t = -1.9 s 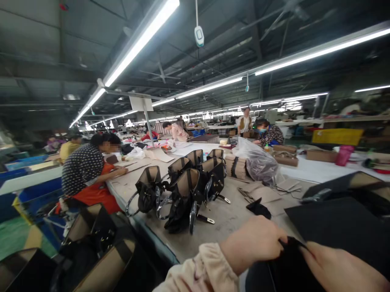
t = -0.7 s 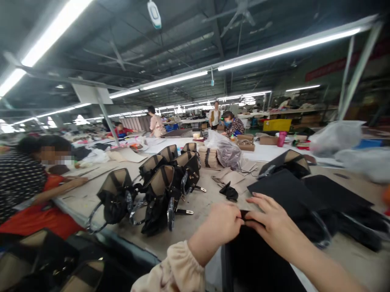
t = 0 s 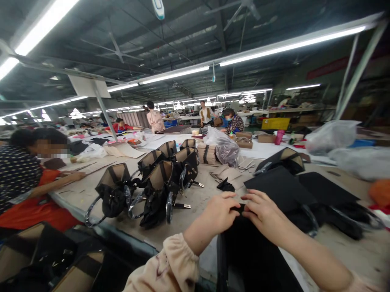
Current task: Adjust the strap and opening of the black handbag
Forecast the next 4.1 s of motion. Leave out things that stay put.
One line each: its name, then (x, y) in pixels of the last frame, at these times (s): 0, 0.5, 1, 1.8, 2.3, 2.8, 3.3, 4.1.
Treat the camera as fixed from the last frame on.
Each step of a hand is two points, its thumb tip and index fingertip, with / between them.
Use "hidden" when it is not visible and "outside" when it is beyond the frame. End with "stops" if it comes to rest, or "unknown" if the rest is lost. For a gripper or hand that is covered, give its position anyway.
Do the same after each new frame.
black handbag with tan lining: (251, 255) (258, 261) (261, 262) (262, 262) (263, 260) (263, 261) (262, 259) (257, 256)
left hand: (238, 212)/(243, 208) (240, 214)/(246, 210) (239, 209)/(239, 211) (239, 205)/(235, 209) (239, 205)/(236, 210) (240, 206)/(236, 211) (238, 204)/(235, 209) (236, 206)/(233, 208)
right hand: (245, 211)/(244, 214) (246, 212)/(245, 215) (254, 216)/(247, 198) (253, 210)/(246, 204) (251, 208)/(246, 203) (252, 208)/(247, 207) (250, 206)/(253, 211) (248, 204)/(251, 210)

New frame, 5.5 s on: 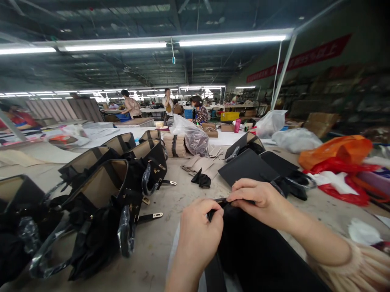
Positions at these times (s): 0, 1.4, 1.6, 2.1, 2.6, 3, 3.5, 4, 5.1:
black handbag with tan lining: (253, 255) (248, 250) (248, 250) (247, 247) (248, 248) (247, 248) (244, 246) (245, 247) (252, 253)
left hand: (218, 211)/(224, 215) (213, 207)/(217, 212) (212, 207)/(216, 212) (212, 205)/(214, 211) (211, 205)/(214, 212) (211, 205)/(212, 205) (206, 208)/(214, 203) (208, 209)/(217, 207) (211, 209)/(217, 211)
right hand: (236, 200)/(227, 203) (225, 200)/(227, 204) (224, 200)/(228, 204) (224, 201)/(218, 193) (223, 208)/(219, 202) (223, 202)/(225, 207) (221, 201)/(227, 207) (214, 202)/(214, 205) (215, 199)/(218, 203)

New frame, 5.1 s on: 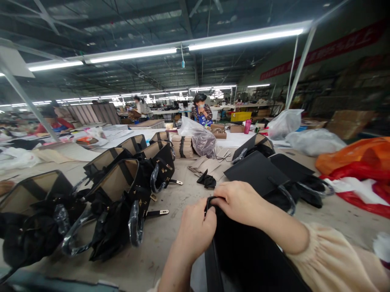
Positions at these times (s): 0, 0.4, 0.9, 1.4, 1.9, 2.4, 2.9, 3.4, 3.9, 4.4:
black handbag with tan lining: (247, 253) (245, 265) (239, 277) outside outside (273, 291) (265, 288) (272, 285) (260, 282) (246, 278)
left hand: (210, 209)/(216, 211) (213, 206)/(213, 206) (215, 201)/(209, 206) (232, 203)/(221, 209) (242, 205)/(225, 205) (244, 204)/(233, 209) (235, 204)/(231, 211) (227, 191)/(218, 206) (216, 208)/(205, 211) (215, 206)/(204, 210)
right hand: (215, 199)/(217, 203) (267, 216)/(252, 201) (274, 232)/(258, 221) (314, 268)/(276, 226) (300, 257)/(272, 229) (299, 254)/(273, 233) (295, 249)/(272, 231) (294, 244)/(271, 230) (291, 244)/(266, 232) (319, 252)/(283, 247)

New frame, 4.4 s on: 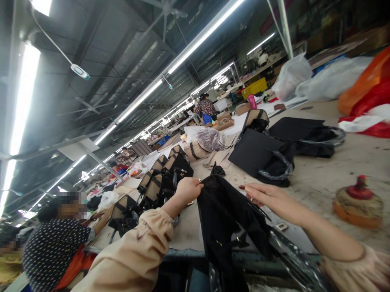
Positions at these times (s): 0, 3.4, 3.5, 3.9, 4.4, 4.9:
black handbag with tan lining: (232, 223) (218, 231) (216, 230) (210, 233) (210, 231) (211, 228)
left hand: (202, 185)/(198, 190) (196, 222)/(197, 207) (198, 223)/(199, 210) (199, 224)/(197, 209) (194, 223)/(193, 210) (192, 219)/(194, 211)

